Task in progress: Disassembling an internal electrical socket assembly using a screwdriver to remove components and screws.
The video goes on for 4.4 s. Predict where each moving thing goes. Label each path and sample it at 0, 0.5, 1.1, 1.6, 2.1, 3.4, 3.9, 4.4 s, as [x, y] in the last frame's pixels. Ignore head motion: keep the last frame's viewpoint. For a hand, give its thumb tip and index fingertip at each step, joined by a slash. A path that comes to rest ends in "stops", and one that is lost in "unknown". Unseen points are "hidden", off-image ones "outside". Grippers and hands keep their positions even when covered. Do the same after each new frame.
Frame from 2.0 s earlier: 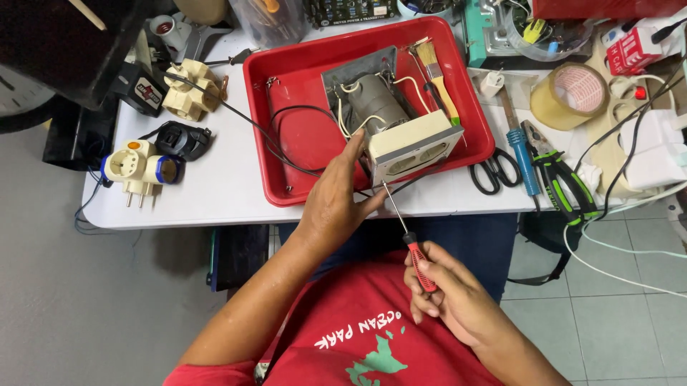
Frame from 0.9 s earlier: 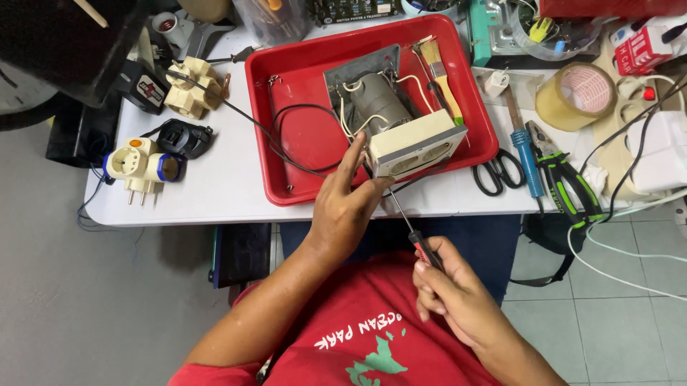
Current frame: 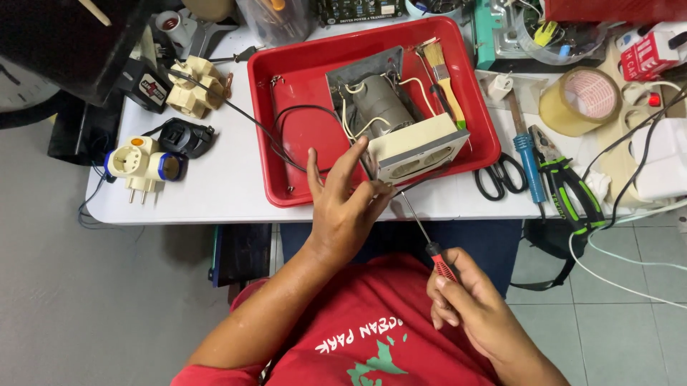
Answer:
red and black screwdriver: [435, 252] [456, 244] [460, 245] [480, 241] [480, 232] [471, 217] [482, 214] [481, 213]
cream and grey socket assembly: [395, 120] [393, 121] [393, 121] [393, 121] [393, 121] [391, 108] stops
left hand: [391, 184]/[376, 191] [286, 169]/[282, 168] [277, 183]/[285, 191] [270, 175]/[260, 180] [380, 152]/[359, 105] [455, 144]/[416, 127] [456, 150]/[420, 127] [447, 150]/[425, 122]
right hand: [437, 278]/[437, 280] [460, 267]/[454, 266] [463, 266]/[457, 265] [485, 261]/[474, 259] [489, 256]/[468, 246] [483, 238]/[458, 234] [503, 224]/[471, 234] [486, 231]/[478, 236]

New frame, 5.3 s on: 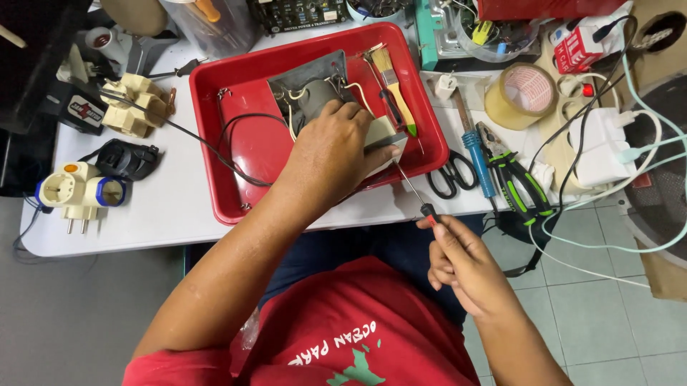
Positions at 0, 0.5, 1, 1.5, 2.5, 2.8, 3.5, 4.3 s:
red and black screwdriver: [429, 212] [437, 227] [436, 227] [437, 228] [438, 226] [444, 224] stops
left hand: [391, 153]/[367, 125] [406, 161]/[372, 140] stops
right hand: [439, 227]/[416, 225] [460, 234]/[427, 253] [434, 245]/[450, 236] [450, 243]/[427, 249] [438, 249]/[454, 244] [457, 238]/[446, 249] [450, 241]/[439, 247] [467, 229]/[437, 232]

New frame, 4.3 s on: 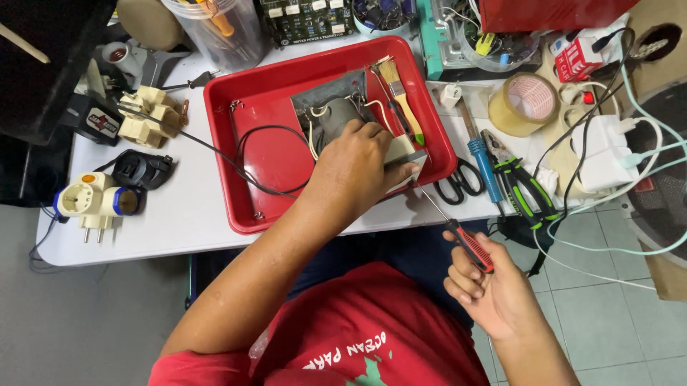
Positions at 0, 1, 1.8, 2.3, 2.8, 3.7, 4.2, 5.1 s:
red and black screwdriver: [454, 227] [456, 226] [452, 229] [457, 224] [453, 230] [462, 224] [460, 225] [490, 227]
left hand: [418, 167]/[384, 152] [419, 168]/[385, 148] [419, 167]/[386, 152] [416, 168]/[384, 152] [417, 170]/[385, 151] [422, 183]/[406, 113] [432, 186]/[431, 171] [430, 179]/[431, 161]
right hand: [477, 235]/[446, 238] [482, 231]/[442, 241] [453, 245]/[465, 231] [482, 242]/[467, 237] [477, 238]/[452, 255] [469, 247]/[477, 234] [464, 249]/[477, 233] [492, 250]/[510, 235]

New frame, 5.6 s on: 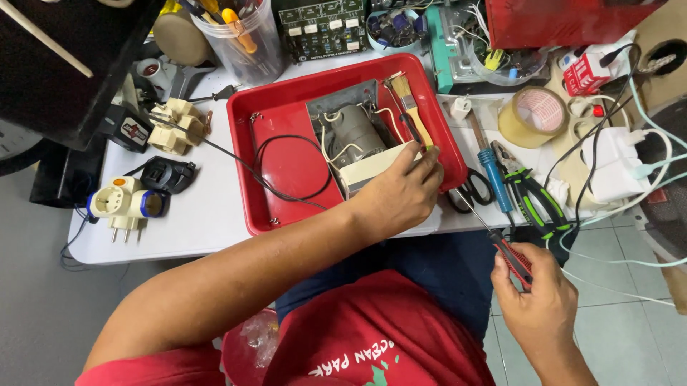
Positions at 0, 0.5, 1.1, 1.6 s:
red and black screwdriver: [498, 238] [496, 238] [499, 239] [494, 223]
left hand: [433, 194]/[433, 179] [437, 190]/[439, 172] [413, 184]/[417, 171] [267, 207]/[264, 208]
right hand: [500, 261]/[515, 247] [497, 260]/[514, 246] [500, 263]/[516, 249] [498, 243]/[507, 227]

